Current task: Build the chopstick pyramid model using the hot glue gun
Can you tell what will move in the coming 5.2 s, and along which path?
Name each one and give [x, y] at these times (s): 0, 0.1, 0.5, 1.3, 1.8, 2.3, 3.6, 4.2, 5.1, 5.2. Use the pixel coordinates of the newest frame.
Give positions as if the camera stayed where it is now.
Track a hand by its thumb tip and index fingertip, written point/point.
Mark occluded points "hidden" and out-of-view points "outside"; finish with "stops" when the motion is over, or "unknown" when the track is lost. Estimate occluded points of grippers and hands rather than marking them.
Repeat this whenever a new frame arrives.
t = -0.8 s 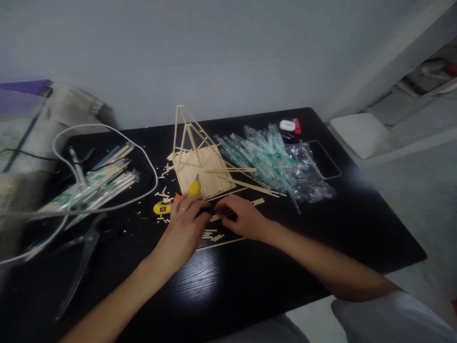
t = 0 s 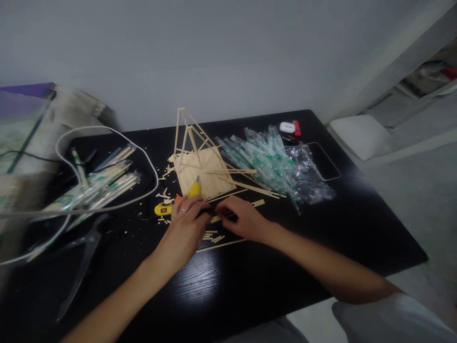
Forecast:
yellow hot glue gun: [193, 194] [193, 194] [193, 194] [193, 194] [193, 194] [193, 194] [193, 200] [193, 198] [185, 226] [186, 226]
glued chopstick pair with spacers: [239, 211] [239, 211] [239, 211] [239, 211] [239, 211] [230, 217] [236, 220] [237, 217] [239, 212] [239, 212]
left hand: [207, 218]/[212, 220] [207, 217]/[212, 220] [206, 218]/[213, 221] [206, 218]/[213, 222] [201, 213]/[211, 213] [199, 209]/[206, 205] [182, 211]/[185, 195] [183, 210]/[183, 192] [193, 230]/[194, 229] [193, 231]/[195, 230]
right hand: [223, 217]/[217, 215] [222, 217]/[217, 215] [223, 217]/[217, 215] [223, 217]/[215, 218] [228, 219]/[215, 212] [224, 216]/[221, 217] [221, 203]/[222, 214] [222, 201]/[217, 212] [226, 198]/[221, 209] [226, 198]/[221, 209]

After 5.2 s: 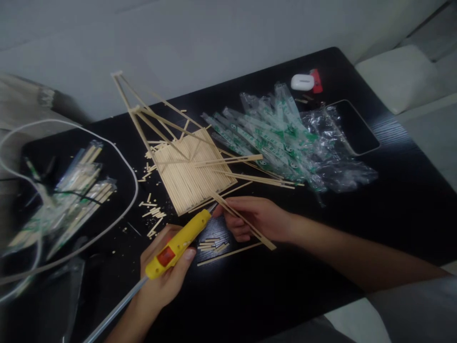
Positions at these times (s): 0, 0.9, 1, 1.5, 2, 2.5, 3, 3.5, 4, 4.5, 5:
yellow hot glue gun: [178, 245] [180, 241] [180, 241] [177, 239] [170, 235] [175, 237] [179, 239] [183, 240] [184, 240] [181, 239] [183, 242]
left hand: [190, 245]/[192, 242] [192, 243]/[192, 242] [190, 243]/[192, 240] [189, 241]/[191, 236] [184, 238]/[181, 246] [187, 239]/[189, 234] [189, 241]/[194, 234] [192, 241]/[195, 238] [193, 241]/[197, 238] [191, 241]/[195, 236] [192, 242]/[194, 246]

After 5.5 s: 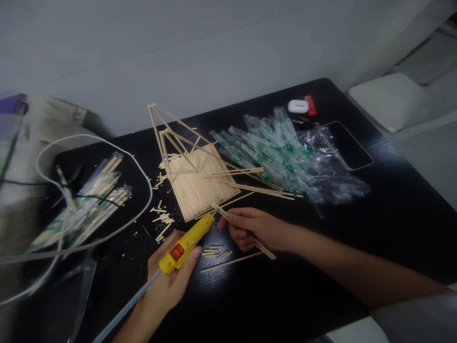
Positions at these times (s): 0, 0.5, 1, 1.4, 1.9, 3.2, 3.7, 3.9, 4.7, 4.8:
yellow hot glue gun: [186, 245] [181, 241] [187, 245] [181, 242] [186, 245] [197, 251] stops
left hand: [194, 248]/[199, 246] [189, 245]/[192, 244] [194, 246]/[198, 242] [188, 244]/[193, 236] [194, 245]/[197, 241] [200, 248]/[203, 242] stops

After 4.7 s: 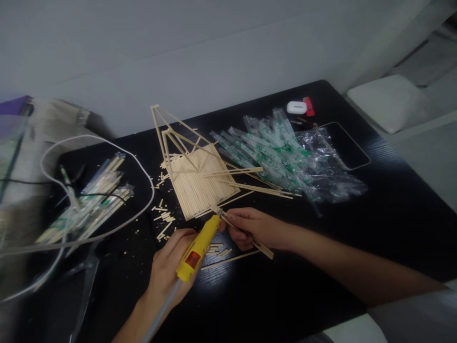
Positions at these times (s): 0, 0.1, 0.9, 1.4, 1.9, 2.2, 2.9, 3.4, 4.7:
yellow hot glue gun: [198, 249] [197, 248] [189, 243] [193, 246] [180, 246] [184, 245] [188, 250] [192, 249] [195, 255]
glued chopstick pair with spacers: [242, 231] [242, 231] [243, 232] [242, 231] [241, 230] [247, 229] [250, 243] [249, 243] [262, 256]
left hand: [200, 245]/[201, 241] [200, 245]/[202, 240] [196, 240]/[195, 235] [198, 243]/[199, 239] [190, 240]/[189, 236] [193, 241]/[193, 236] [195, 248]/[197, 243] [201, 249]/[202, 251] [201, 251]/[203, 244]
right hand: [224, 216]/[223, 231] [224, 216]/[223, 231] [224, 216]/[222, 231] [224, 216]/[223, 231] [225, 215]/[229, 232] [229, 209]/[243, 229] [227, 228]/[231, 253] [225, 230]/[236, 249] [232, 237]/[248, 251]

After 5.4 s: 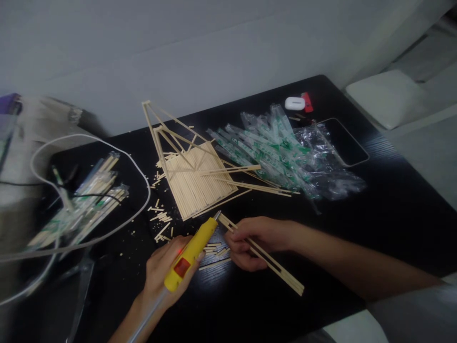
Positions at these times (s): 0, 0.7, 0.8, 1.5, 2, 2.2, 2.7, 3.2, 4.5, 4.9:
yellow hot glue gun: [191, 254] [193, 259] [197, 264] [195, 260] [200, 268] [191, 256] [196, 262] [198, 265] [164, 241] [168, 232]
glued chopstick pair with spacers: [260, 253] [259, 252] [259, 253] [259, 251] [260, 251] [261, 251] [261, 250] [260, 250] [253, 220] [231, 220]
left hand: [197, 251]/[200, 245] [200, 252]/[202, 250] [203, 255]/[204, 252] [203, 256]/[205, 252] [204, 256]/[206, 253] [200, 249]/[200, 251] [203, 254]/[206, 251] [202, 260]/[205, 254] [184, 240]/[184, 231] [199, 245]/[188, 228]
right hand: [229, 238]/[246, 249] [229, 239]/[247, 248] [228, 239]/[246, 249] [229, 239]/[247, 246] [229, 241]/[249, 247] [229, 240]/[249, 247] [229, 239]/[249, 246] [229, 240]/[249, 246] [237, 190]/[240, 216] [231, 201]/[223, 216]

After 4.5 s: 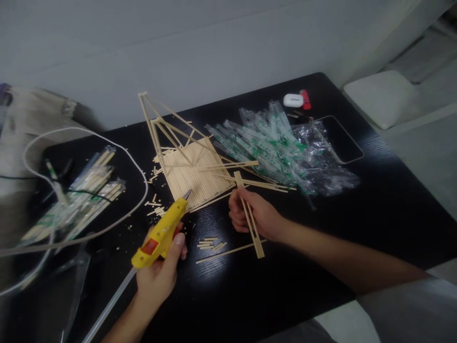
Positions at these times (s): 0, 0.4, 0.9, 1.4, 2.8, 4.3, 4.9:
yellow hot glue gun: [161, 234] [165, 226] [170, 225] [162, 232] [134, 226] [174, 237] [172, 236]
glued chopstick pair with spacers: [249, 214] [228, 214] [225, 211] [227, 212] [229, 240] [228, 219] [229, 220]
left hand: [181, 233]/[181, 225] [196, 238]/[185, 222] [201, 238]/[190, 224] [198, 234]/[184, 230] [180, 232]/[164, 219] [184, 240]/[190, 249] [182, 239]/[188, 247]
right hand: [234, 184]/[236, 210] [227, 195]/[219, 211] [225, 200]/[215, 212] [221, 211]/[214, 215] [219, 247]/[208, 244] [216, 217]/[220, 224] [216, 218]/[219, 225]

